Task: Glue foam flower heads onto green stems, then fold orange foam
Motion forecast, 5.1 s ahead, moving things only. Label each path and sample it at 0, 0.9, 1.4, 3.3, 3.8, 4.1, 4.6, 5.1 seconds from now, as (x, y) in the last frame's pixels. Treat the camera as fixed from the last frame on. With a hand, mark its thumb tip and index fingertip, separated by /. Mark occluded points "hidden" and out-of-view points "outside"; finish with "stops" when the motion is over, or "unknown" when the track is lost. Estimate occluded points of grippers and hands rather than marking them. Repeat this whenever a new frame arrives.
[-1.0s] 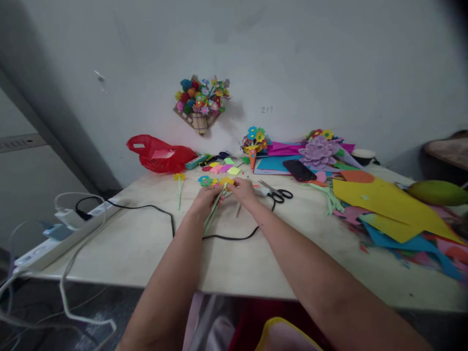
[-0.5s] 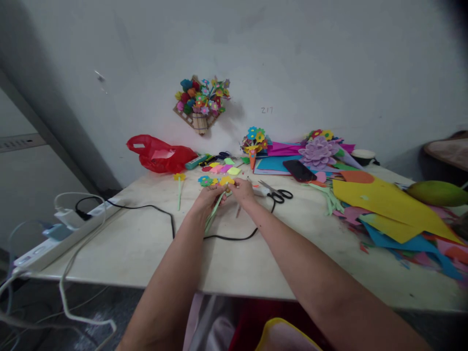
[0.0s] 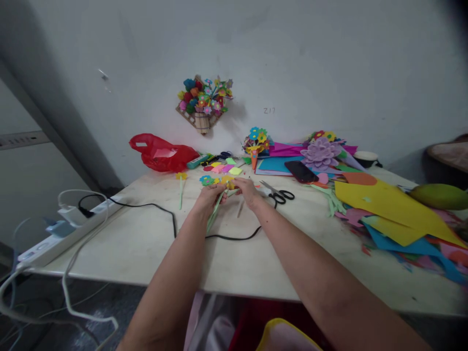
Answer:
right hand: (233, 181)/(229, 184) (236, 179)/(230, 178) (249, 174)/(245, 176) (230, 184)/(225, 183) (230, 184)/(225, 181) (230, 187)/(224, 179) (231, 189)/(224, 179) (230, 185)/(228, 182)

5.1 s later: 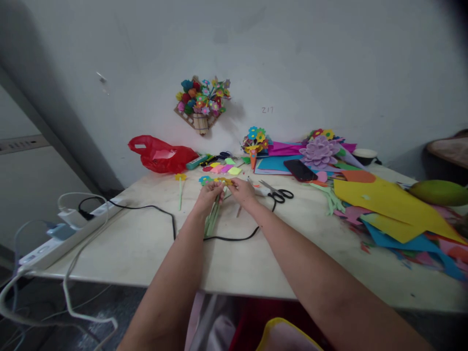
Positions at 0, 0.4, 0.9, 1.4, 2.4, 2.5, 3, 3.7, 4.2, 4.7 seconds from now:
left hand: (226, 185)/(223, 188) (230, 190)/(225, 194) (225, 185)/(222, 189) (228, 186)/(225, 191) (227, 189)/(222, 194) (227, 189)/(222, 194) (226, 185)/(221, 193) (227, 185)/(224, 190) (232, 193)/(227, 200) (224, 191)/(220, 198)
right hand: (229, 185)/(227, 182) (235, 183)/(230, 179) (230, 181)/(228, 186) (229, 181)/(233, 174) (232, 180)/(235, 186) (233, 179)/(234, 185) (236, 174)/(233, 177) (228, 180)/(226, 182) (236, 176)/(236, 177) (241, 177)/(240, 178)

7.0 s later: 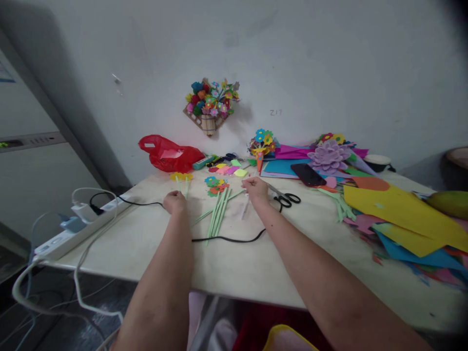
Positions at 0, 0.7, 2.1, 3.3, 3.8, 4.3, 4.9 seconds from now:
white hot glue gun: (268, 194) (268, 194) (268, 194) (268, 194) (255, 190) (255, 191) (255, 182)
left hand: (179, 193)/(180, 192) (206, 182)/(206, 186) (234, 187)/(234, 189) (221, 189)/(217, 196) (221, 198)/(216, 200) (220, 188)/(213, 185) (216, 183)/(216, 183)
right hand: (243, 181)/(244, 183) (234, 187)/(233, 186) (232, 184)/(235, 189) (243, 182)/(242, 189) (259, 187)/(262, 183) (256, 195)/(260, 186) (259, 188)/(261, 183)

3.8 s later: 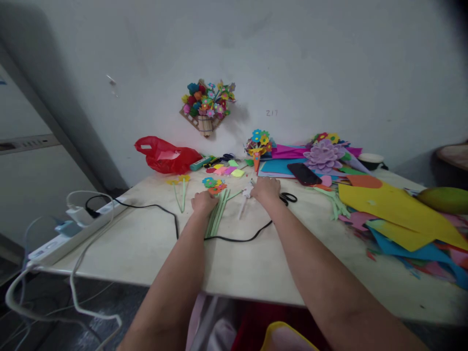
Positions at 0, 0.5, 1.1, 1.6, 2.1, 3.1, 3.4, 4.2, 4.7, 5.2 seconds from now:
white hot glue gun: (252, 190) (252, 191) (252, 183) (254, 176) (252, 178) (250, 180) (251, 180) (251, 179) (251, 179) (251, 185)
light green stem: (212, 215) (208, 211) (204, 215) (210, 218) (210, 219) (208, 221) (209, 221) (209, 220) (209, 220) (202, 217)
left hand: (218, 199)/(214, 200) (218, 188)/(211, 186) (213, 184)/(213, 184) (223, 187)/(222, 188) (224, 189)/(224, 189) (225, 190)/(224, 189) (226, 190)/(225, 189) (224, 191)/(223, 189) (225, 191)/(224, 190) (214, 185)/(212, 187)
right hand: (256, 188)/(259, 183) (253, 195)/(257, 186) (256, 188)/(258, 183) (246, 185)/(250, 187) (242, 188)/(248, 191) stops

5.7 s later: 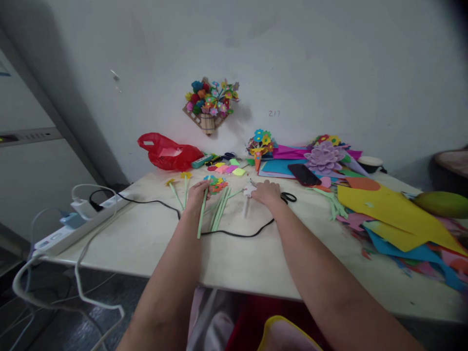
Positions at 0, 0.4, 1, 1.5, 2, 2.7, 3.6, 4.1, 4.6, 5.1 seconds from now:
white hot glue gun: (252, 189) (263, 192) stops
light green stem: (202, 213) (202, 212) (205, 214) (206, 214) (211, 215) stops
orange foam flower head: (222, 185) (222, 185) (219, 187) (225, 180) (233, 182) (231, 180) (232, 180) (232, 181) (230, 181) (228, 180)
left hand: (211, 181)/(210, 182) (209, 181)/(208, 182) (211, 182)/(210, 184) (214, 182)/(212, 184) (226, 184)/(224, 186) (230, 186)/(229, 188) stops
right hand: (254, 190)/(257, 188) (232, 191)/(228, 189) (220, 193)/(219, 193) (230, 179)/(226, 178) (235, 179)/(233, 177) (235, 179)/(233, 176) (230, 180)/(227, 182) (231, 182)/(226, 181) (230, 183)/(225, 182) (234, 187)/(227, 176)

